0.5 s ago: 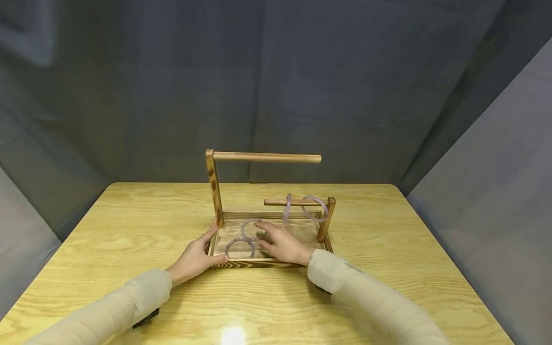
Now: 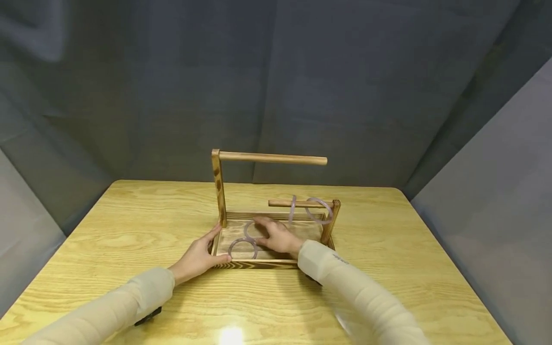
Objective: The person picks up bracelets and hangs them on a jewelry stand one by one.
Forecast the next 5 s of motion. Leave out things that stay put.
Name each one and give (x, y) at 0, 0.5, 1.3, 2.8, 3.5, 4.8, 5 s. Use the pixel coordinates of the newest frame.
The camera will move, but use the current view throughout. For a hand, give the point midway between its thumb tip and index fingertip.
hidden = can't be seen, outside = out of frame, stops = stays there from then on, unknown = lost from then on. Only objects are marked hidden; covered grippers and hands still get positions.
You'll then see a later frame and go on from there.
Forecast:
translucent lavender bangle: (257, 232) (258, 232) (260, 234) (248, 236) (244, 238) (255, 227) (261, 225)
right hand: (262, 227) (264, 226) (264, 230) (252, 230) (249, 234) (261, 224) (266, 222)

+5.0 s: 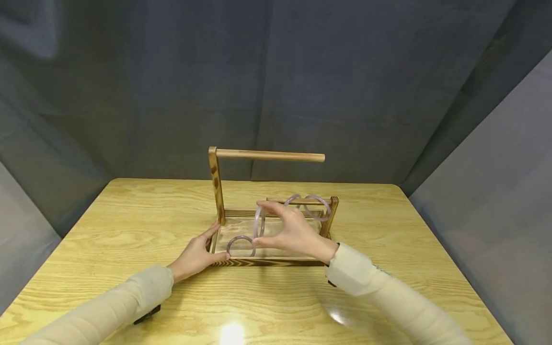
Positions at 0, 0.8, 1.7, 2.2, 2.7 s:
translucent lavender bangle: (259, 223) (289, 201) (322, 183) (328, 174) (327, 166)
right hand: (264, 220) (295, 199) (326, 182) (332, 174) (331, 165)

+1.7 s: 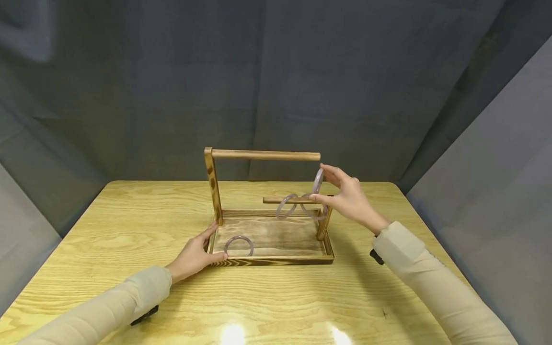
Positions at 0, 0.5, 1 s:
translucent lavender bangle: (318, 182) (324, 173) (322, 164)
right hand: (322, 181) (328, 172) (327, 163)

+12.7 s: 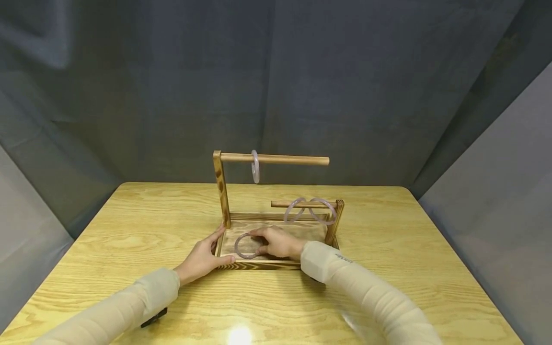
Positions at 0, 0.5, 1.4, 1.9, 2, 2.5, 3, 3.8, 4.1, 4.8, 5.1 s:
translucent lavender bangle: (248, 246) (250, 241) (251, 241) (250, 241) (250, 242) (250, 242) (248, 239) (244, 238) (240, 230) (249, 225) (264, 218)
right hand: (261, 241) (263, 238) (257, 237) (254, 239) (254, 239) (254, 238) (253, 235) (247, 233) (243, 227) (255, 221) (269, 215)

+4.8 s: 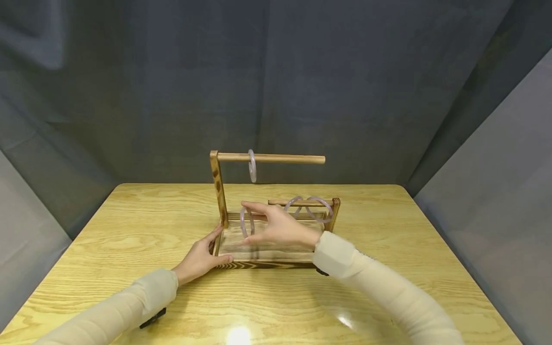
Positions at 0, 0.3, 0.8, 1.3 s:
translucent lavender bangle: (247, 224) (262, 217) (285, 202) (305, 190)
right hand: (252, 220) (267, 214) (289, 201) (308, 190)

